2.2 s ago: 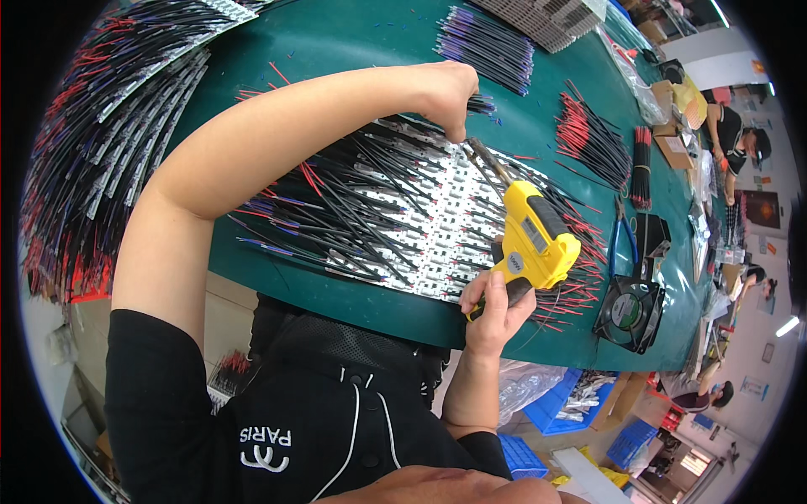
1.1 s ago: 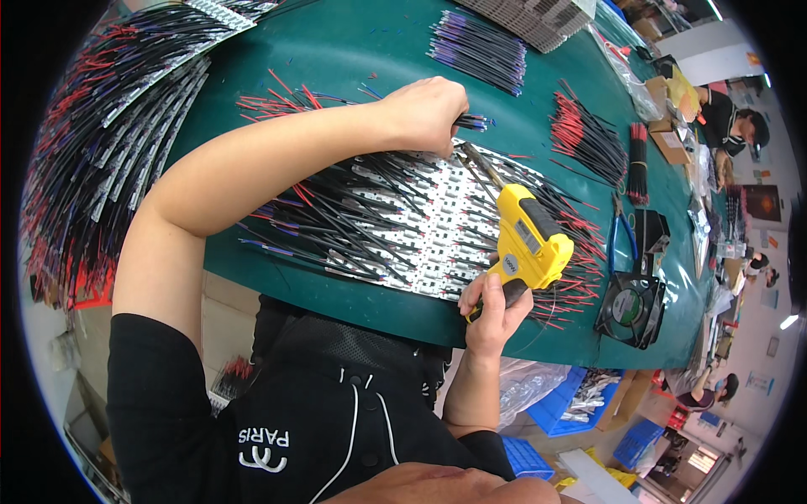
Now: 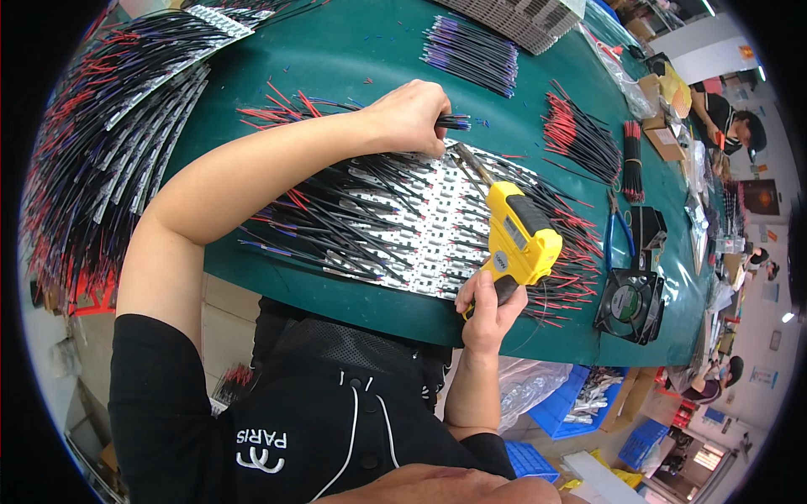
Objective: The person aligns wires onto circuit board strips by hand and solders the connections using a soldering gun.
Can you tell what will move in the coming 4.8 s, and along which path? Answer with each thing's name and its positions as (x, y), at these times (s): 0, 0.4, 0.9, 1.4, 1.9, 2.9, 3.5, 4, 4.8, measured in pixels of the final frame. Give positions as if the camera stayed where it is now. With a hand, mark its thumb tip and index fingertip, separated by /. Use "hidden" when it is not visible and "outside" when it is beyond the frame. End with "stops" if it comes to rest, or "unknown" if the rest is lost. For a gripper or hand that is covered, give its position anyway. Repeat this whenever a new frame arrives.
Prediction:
yellow soldering gun: (516, 232) (530, 239) (534, 243) (540, 252) (539, 251) (518, 243) (525, 253) (514, 251) (516, 250)
small bunch of purple-tipped black wires: (450, 122) (449, 121) (450, 114) (457, 44) (453, 116) (453, 130) (456, 132) (456, 136) (451, 137)
left hand: (435, 146)/(430, 134) (435, 145)/(428, 133) (452, 124)/(448, 113) (465, 67)/(470, 62) (455, 126)/(450, 110) (436, 151)/(430, 137) stops
right hand: (484, 272)/(484, 265) (498, 278)/(496, 258) (501, 280)/(501, 254) (505, 287)/(506, 259) (504, 285)/(507, 256) (487, 284)/(486, 272) (490, 294)/(499, 272) (484, 291)/(489, 276) (487, 291)/(490, 275)

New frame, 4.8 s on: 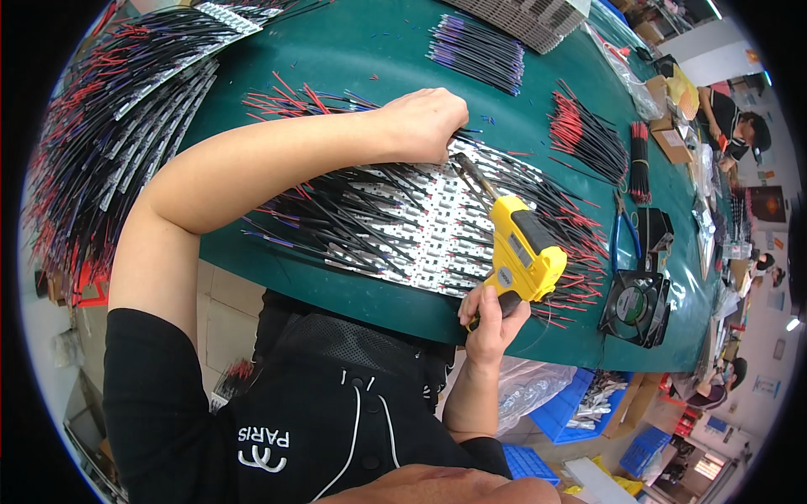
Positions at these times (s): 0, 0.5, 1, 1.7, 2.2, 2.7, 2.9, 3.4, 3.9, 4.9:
yellow soldering gun: (520, 247) (554, 271) (544, 270) (528, 269) (515, 262) (516, 262) (519, 265) (514, 264) (520, 272) (517, 273)
right hand: (490, 287)/(494, 271) (517, 304)/(522, 271) (509, 304)/(514, 270) (492, 306)/(495, 280) (482, 301)/(485, 286) (481, 301)/(488, 285) (482, 303)/(488, 283) (480, 301)/(488, 285) (482, 308)/(490, 287) (481, 309)/(491, 280)

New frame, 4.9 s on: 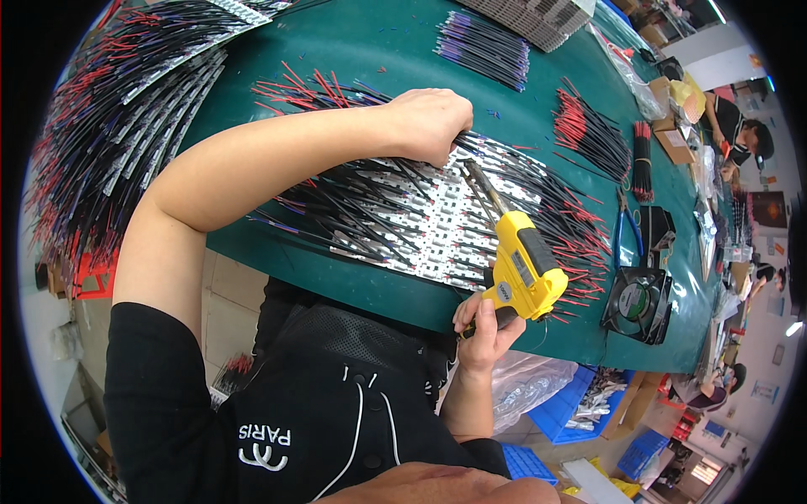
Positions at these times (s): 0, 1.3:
yellow soldering gun: (522, 265) (552, 280)
small bunch of purple-tipped black wires: (464, 136) (455, 118)
left hand: (444, 149)/(440, 140) (457, 123)/(442, 117)
right hand: (486, 300)/(496, 271) (516, 324)/(517, 278)

